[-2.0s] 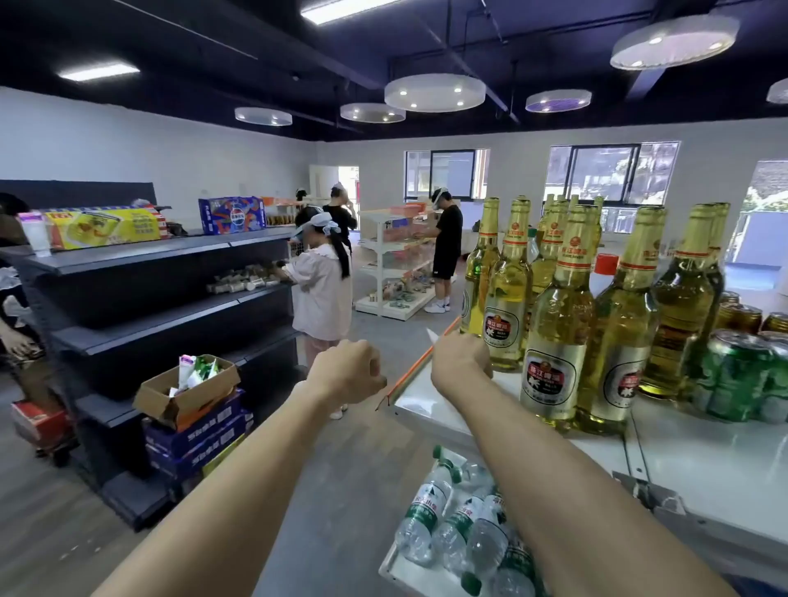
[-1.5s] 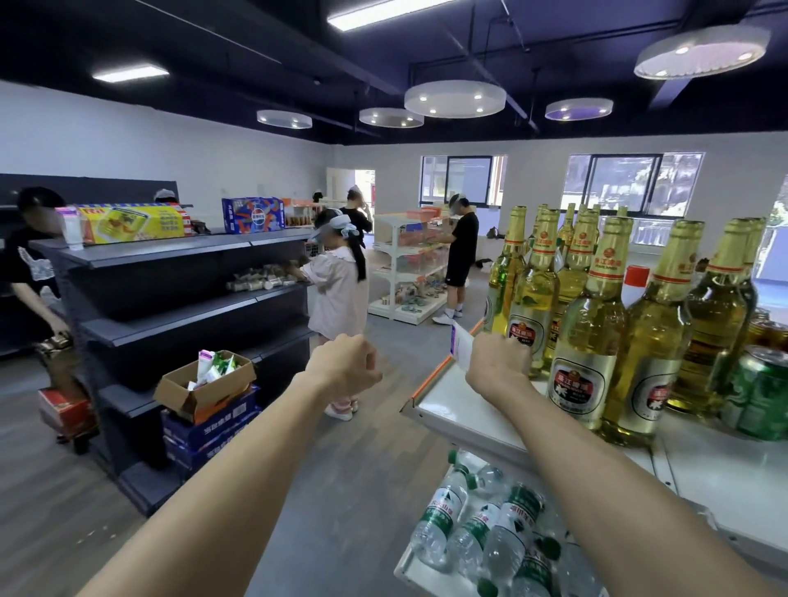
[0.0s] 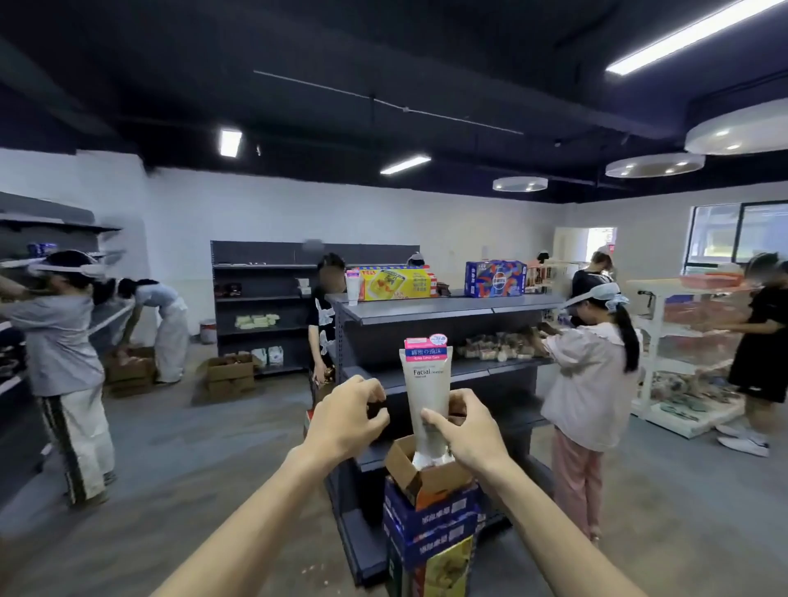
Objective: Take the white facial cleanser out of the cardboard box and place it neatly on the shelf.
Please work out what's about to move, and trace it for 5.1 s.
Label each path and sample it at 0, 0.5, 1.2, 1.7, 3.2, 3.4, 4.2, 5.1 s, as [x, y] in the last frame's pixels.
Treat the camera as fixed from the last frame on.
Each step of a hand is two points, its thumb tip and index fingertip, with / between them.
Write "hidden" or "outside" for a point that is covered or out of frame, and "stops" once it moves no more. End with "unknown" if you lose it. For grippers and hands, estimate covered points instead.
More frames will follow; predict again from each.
white facial cleanser tube: [427, 396] [403, 338] [398, 303] [384, 283] [359, 284] stops
left hand: [386, 406]/[384, 400] [382, 347]/[381, 343] [383, 313]/[382, 311] [371, 293]/[369, 291] [348, 293]/[348, 292] [348, 293]/[348, 292] [352, 293]/[352, 292] [427, 375]/[427, 372]
right hand: [423, 411]/[439, 399] [401, 352]/[410, 346] [394, 315]/[399, 312] [378, 293]/[383, 290] [355, 293]/[360, 292] [355, 294]/[359, 292] [362, 290]/[368, 288] [439, 374]/[444, 372]

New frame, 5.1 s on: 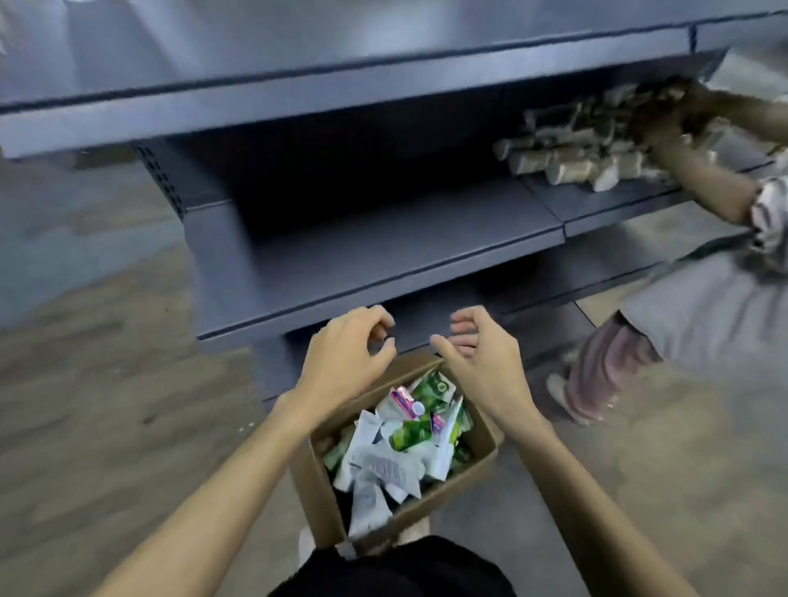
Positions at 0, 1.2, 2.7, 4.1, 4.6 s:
white facial cleanser tube: [398, 406] [388, 397] outside outside outside
left hand: [391, 341]/[392, 327] [371, 436]/[362, 404] outside outside outside
right hand: [431, 339]/[450, 326] [395, 406]/[401, 400] outside outside outside

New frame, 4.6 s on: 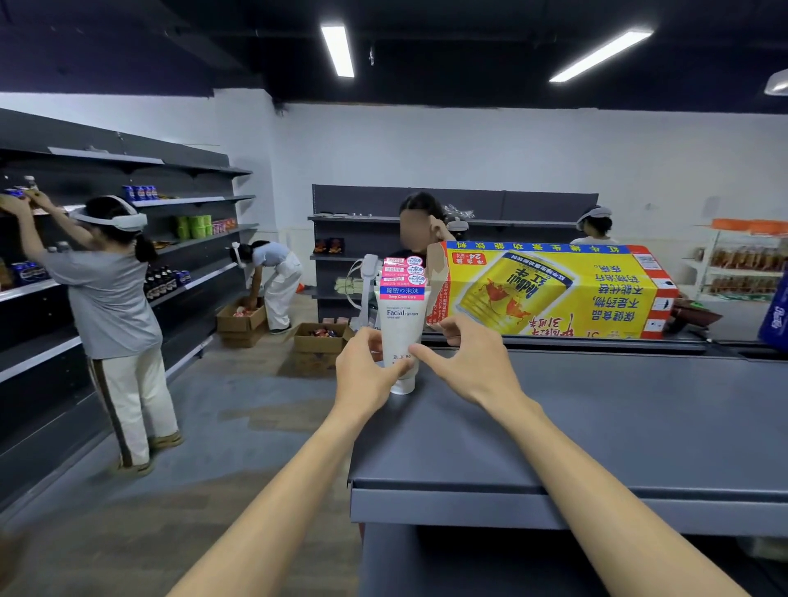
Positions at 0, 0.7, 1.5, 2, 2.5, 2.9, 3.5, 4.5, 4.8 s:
white facial cleanser tube: outside outside outside outside outside outside outside [534, 587] [482, 461]
left hand: [415, 360]/[387, 341] [422, 402]/[395, 374] outside outside outside outside outside outside/[526, 571] [500, 491]/[476, 439]
right hand: [412, 346]/[438, 326] [448, 383]/[473, 358] outside outside outside outside outside outside/[601, 559] [581, 508]/[566, 452]

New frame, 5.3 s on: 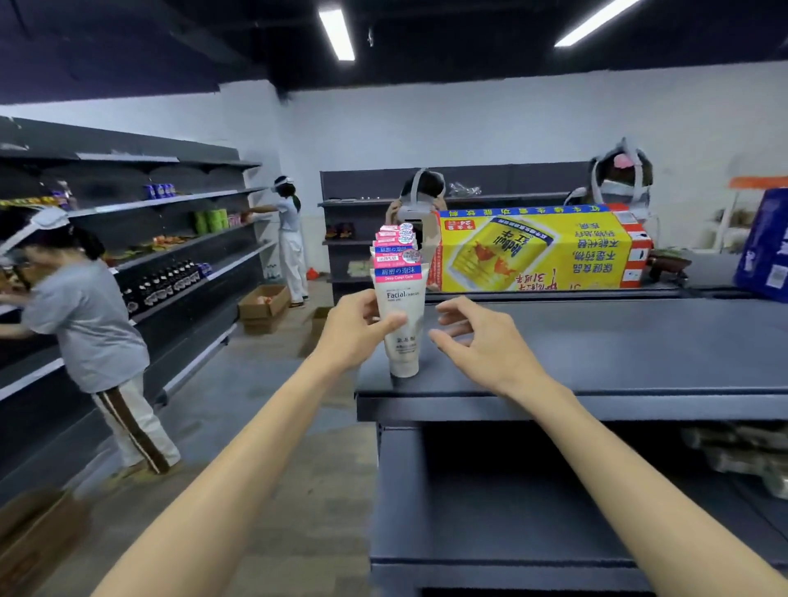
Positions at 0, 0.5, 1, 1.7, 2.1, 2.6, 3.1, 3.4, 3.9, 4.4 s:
white facial cleanser tube: [401, 314] [396, 305] [395, 296] stops
left hand: [403, 316]/[402, 299] [405, 333]/[385, 318] [399, 319]/[387, 304] [400, 319]/[383, 302] [404, 338]/[380, 312] [424, 399]/[414, 367] [442, 536]/[433, 492] outside/[458, 591] outside outside
right hand: [431, 334]/[436, 312] [421, 323]/[427, 304] [424, 312]/[428, 294] [425, 308]/[429, 289] [443, 320]/[447, 300] [466, 371]/[469, 349] [485, 500]/[491, 466] outside/[519, 564] outside outside

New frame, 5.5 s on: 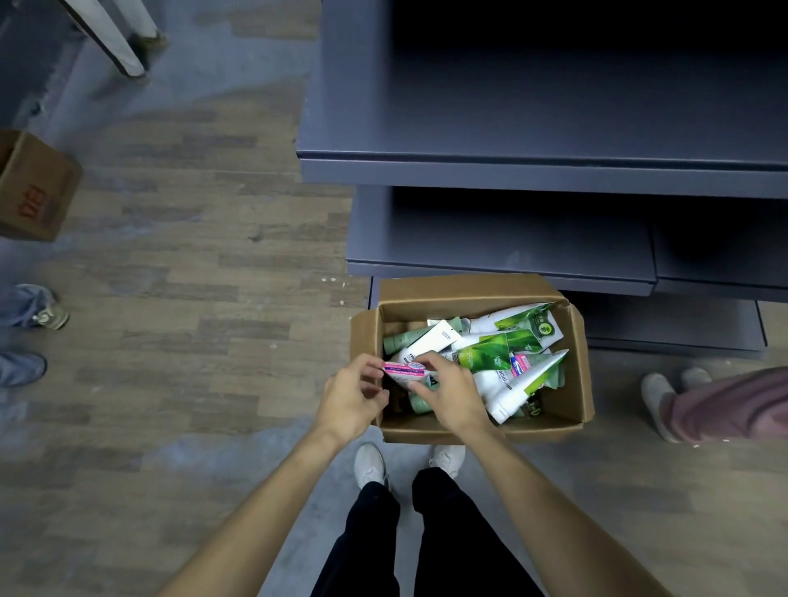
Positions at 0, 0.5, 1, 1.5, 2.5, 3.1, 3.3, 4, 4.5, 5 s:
white facial cleanser tube: [405, 374] [429, 314] outside hidden hidden hidden hidden hidden hidden hidden
left hand: [384, 394]/[386, 368] [386, 349]/[380, 313] [345, 35]/outside unknown
right hand: [411, 384]/[414, 364] [430, 325]/[442, 303] outside unknown

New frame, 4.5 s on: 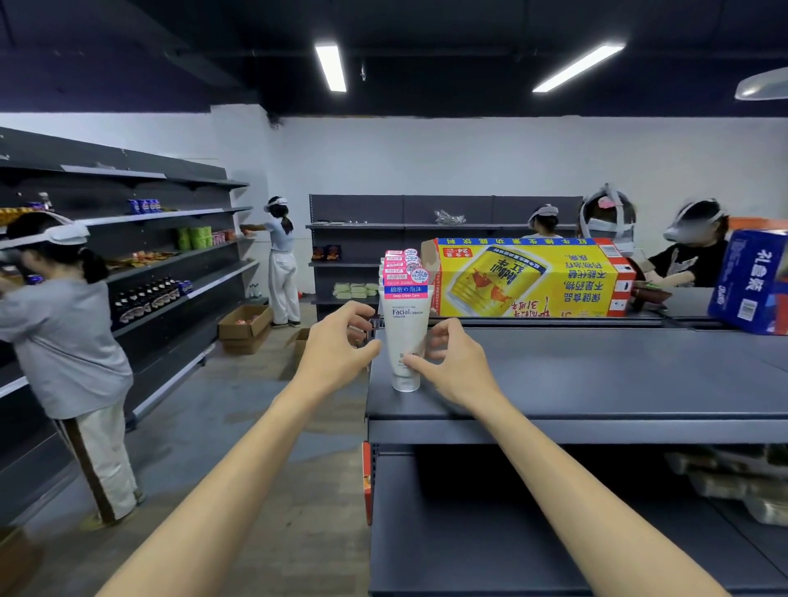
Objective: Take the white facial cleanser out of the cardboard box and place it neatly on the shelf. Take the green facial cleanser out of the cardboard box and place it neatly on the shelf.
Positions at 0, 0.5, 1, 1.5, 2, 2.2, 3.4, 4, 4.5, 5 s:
green facial cleanser tube: outside outside outside outside outside outside outside [472, 456] [498, 332] [500, 344]
left hand: [377, 342]/[375, 315] [407, 390]/[403, 361] outside outside outside outside outside [475, 494]/[472, 469] [500, 365]/[495, 345] [507, 364]/[505, 350]
right hand: [402, 359]/[431, 336] [451, 388]/[470, 371] outside/[530, 582] outside outside outside outside [505, 497]/[504, 472] [535, 371]/[534, 350] [528, 360]/[533, 343]

